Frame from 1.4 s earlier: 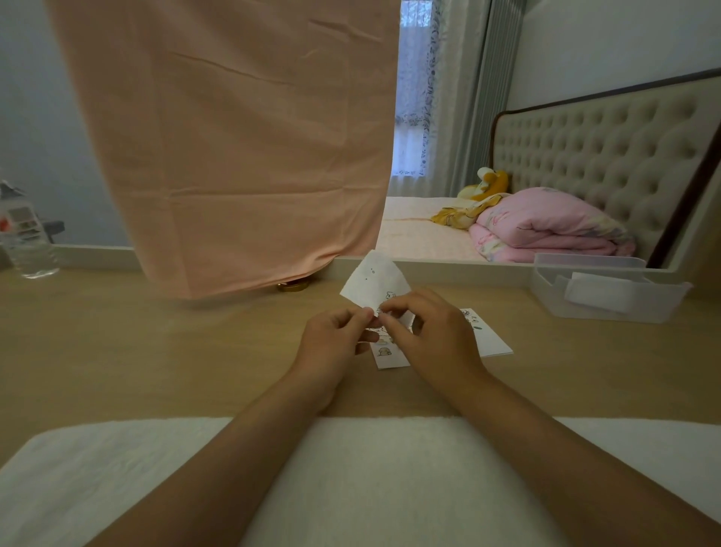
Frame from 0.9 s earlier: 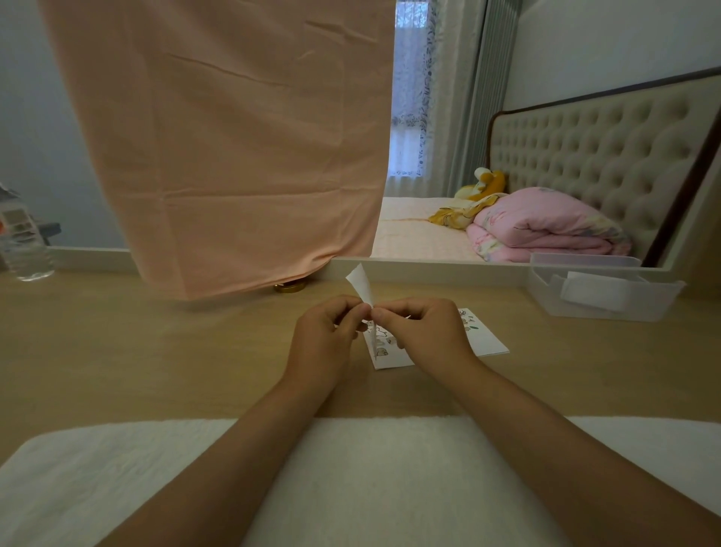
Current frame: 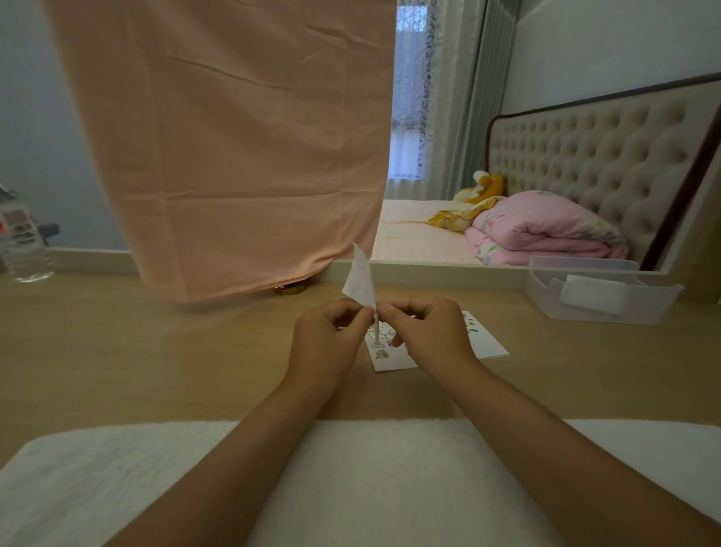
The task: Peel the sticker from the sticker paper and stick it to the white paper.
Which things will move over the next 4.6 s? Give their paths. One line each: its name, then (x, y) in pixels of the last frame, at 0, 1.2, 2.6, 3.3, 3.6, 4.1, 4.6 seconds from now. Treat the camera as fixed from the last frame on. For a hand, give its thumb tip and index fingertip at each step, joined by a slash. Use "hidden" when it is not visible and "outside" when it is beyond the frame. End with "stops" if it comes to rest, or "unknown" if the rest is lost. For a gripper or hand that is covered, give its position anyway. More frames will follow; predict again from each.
small white sticker sheet: (364, 290) (374, 283) (384, 304) (371, 292) (358, 297) (353, 297) (366, 318)
left hand: (368, 309)/(375, 316) (363, 306)/(373, 306) (374, 312)/(378, 301) (374, 314)/(372, 291) (362, 281)/(379, 285) (379, 307)/(373, 290) (370, 303)/(370, 294)
right hand: (380, 301)/(374, 304) (375, 304)/(377, 308) (385, 308)/(384, 317) (381, 298)/(376, 299) (392, 301)/(386, 296) (384, 306)/(383, 295) (371, 322)/(373, 283)

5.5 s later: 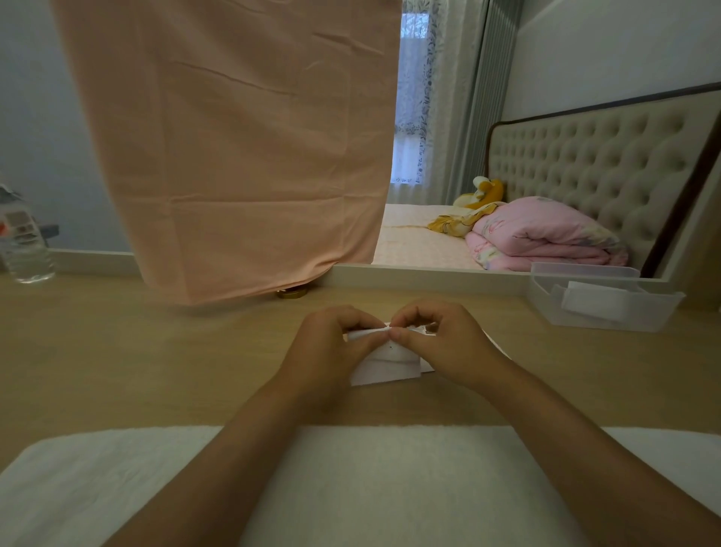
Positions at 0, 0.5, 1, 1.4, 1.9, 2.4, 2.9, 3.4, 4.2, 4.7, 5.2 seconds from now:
small white sticker sheet: (384, 355) (378, 349) (384, 339) (379, 316) (377, 296) (371, 298) (370, 295) (382, 292) (372, 298) stops
left hand: (386, 331)/(390, 327) (374, 325)/(383, 327) (373, 319)/(374, 310) (378, 318)/(392, 331) (379, 307)/(390, 315) (370, 309)/(379, 315) (375, 309)/(383, 313) (377, 319)/(387, 313) (382, 326)/(384, 322) (382, 323)/(387, 322) (374, 321)/(378, 320)
right hand: (389, 330)/(391, 330) (392, 333)/(394, 329) (394, 332)/(394, 329) (392, 331)/(394, 323) (396, 324)/(392, 314) (393, 325)/(390, 314) (392, 331)/(388, 316) (392, 326)/(390, 318) (383, 328)/(389, 319) (396, 311)/(390, 317) (399, 311)/(390, 318)

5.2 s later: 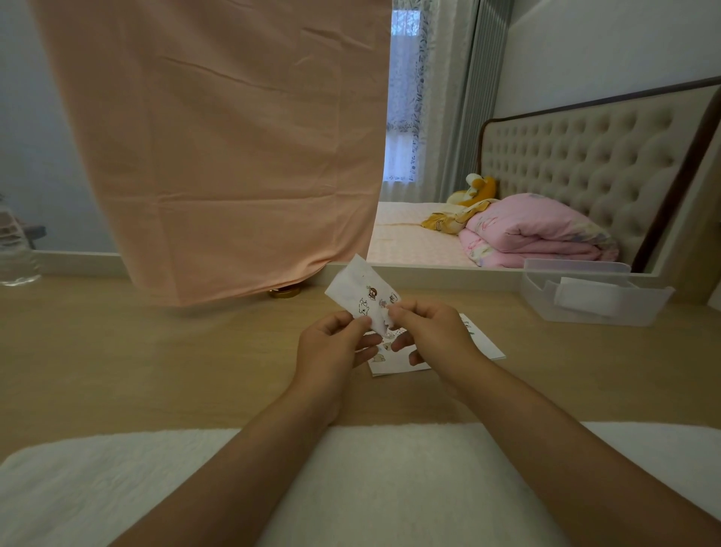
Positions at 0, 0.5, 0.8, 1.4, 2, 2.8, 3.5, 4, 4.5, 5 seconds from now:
small white sticker sheet: (363, 293) (350, 329) (355, 344) (338, 319) stops
small cartoon sticker: (388, 319) (384, 320) (382, 321) (378, 322) (384, 323) (384, 332) (390, 326) (388, 331) (391, 338) (391, 343)
left hand: (367, 320)/(371, 319) (330, 332)/(337, 323) (361, 315)/(369, 326) (372, 325)/(379, 337) (376, 322)/(387, 327) (374, 337)/(390, 337) (389, 326)/(375, 315) (379, 330)/(374, 317) (380, 335)/(376, 325) (379, 354)/(386, 342)
right hand: (392, 310)/(384, 317) (386, 307)/(391, 327) (386, 322)/(388, 343) (388, 329)/(383, 321) (391, 320)/(391, 324) (390, 330)/(386, 331) (400, 323)/(388, 333) (397, 328)/(389, 301) (399, 339)/(398, 344) (399, 340)/(409, 350)

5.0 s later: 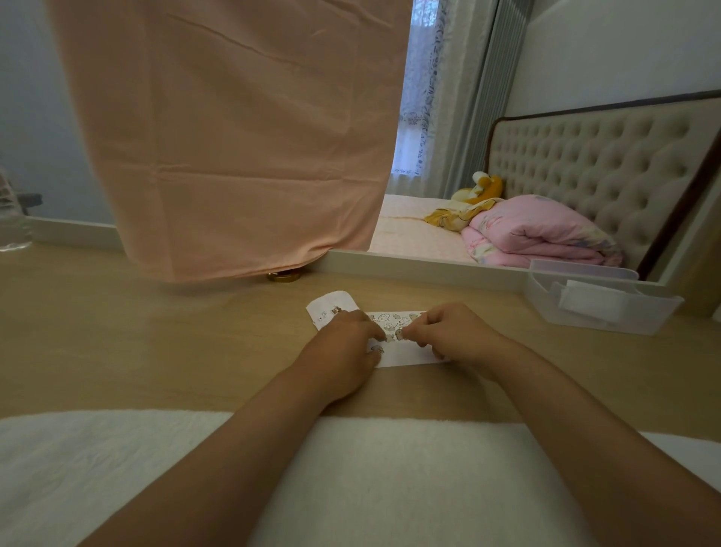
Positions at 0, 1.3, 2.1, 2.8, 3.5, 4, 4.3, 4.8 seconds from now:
left hand: (378, 345)/(386, 334) (381, 347)/(392, 328) (394, 350)/(400, 333) (398, 362)/(393, 350) (388, 351)/(385, 344) (320, 322)/(321, 290) (321, 323)/(323, 290) (345, 295)/(345, 256)
right hand: (400, 333)/(410, 343) (398, 343)/(410, 328) (419, 354)/(398, 343) (415, 363)/(397, 338) (413, 356)/(395, 343) (368, 307)/(373, 315) (350, 316)/(354, 324) (363, 296)/(353, 285)

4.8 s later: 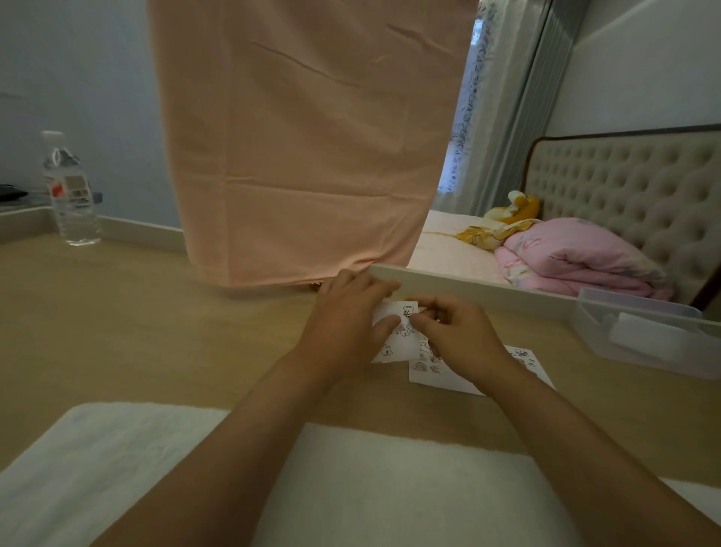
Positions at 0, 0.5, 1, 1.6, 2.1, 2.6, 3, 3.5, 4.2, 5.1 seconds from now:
small cartoon sticker: (398, 316) (403, 302) hidden hidden hidden hidden hidden hidden hidden hidden
left hand: (397, 312)/(399, 274) (394, 309)/(399, 314) (401, 302)/(407, 308) (402, 306)/(408, 305) (393, 293)/(407, 300) (397, 297)/(409, 301) (397, 288)/(406, 298) (393, 292)/(407, 298) stops
right hand: (413, 314)/(405, 303) (412, 306)/(407, 299) (406, 304)/(402, 300) (411, 299)/(405, 301) (402, 302)/(402, 294) (407, 297)/(401, 297) (402, 300)/(399, 289) (404, 294)/(399, 297) (405, 303)/(397, 300) (408, 293)/(404, 293)

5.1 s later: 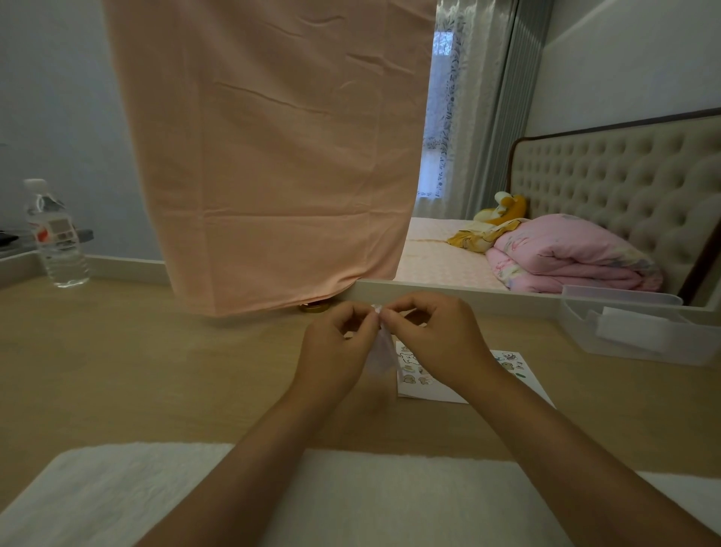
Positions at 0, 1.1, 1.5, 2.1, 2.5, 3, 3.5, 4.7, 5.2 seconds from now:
small white sticker sheet: (380, 344) (378, 338) (380, 336) (386, 346) (395, 345) (373, 352) (361, 354) (371, 356) (376, 350)
small cartoon sticker: hidden (384, 319) (386, 318) (386, 315) (388, 312) (388, 324) (380, 339) (390, 357) (390, 350)
left hand: (372, 314)/(382, 318) (374, 320)/(381, 319) (373, 320)/(381, 320) (364, 314)/(371, 323) (369, 311)/(375, 314) (372, 312)/(380, 312) (365, 319)/(373, 320) (378, 351)/(383, 346) (369, 353)/(378, 353)
right hand: (385, 310)/(382, 310) (391, 316)/(383, 320) (392, 310)/(385, 319) (389, 308)/(385, 310) (388, 311)/(383, 300) (391, 321)/(386, 304) (386, 338)/(382, 333) (395, 353)/(395, 361) (394, 354)/(398, 360)

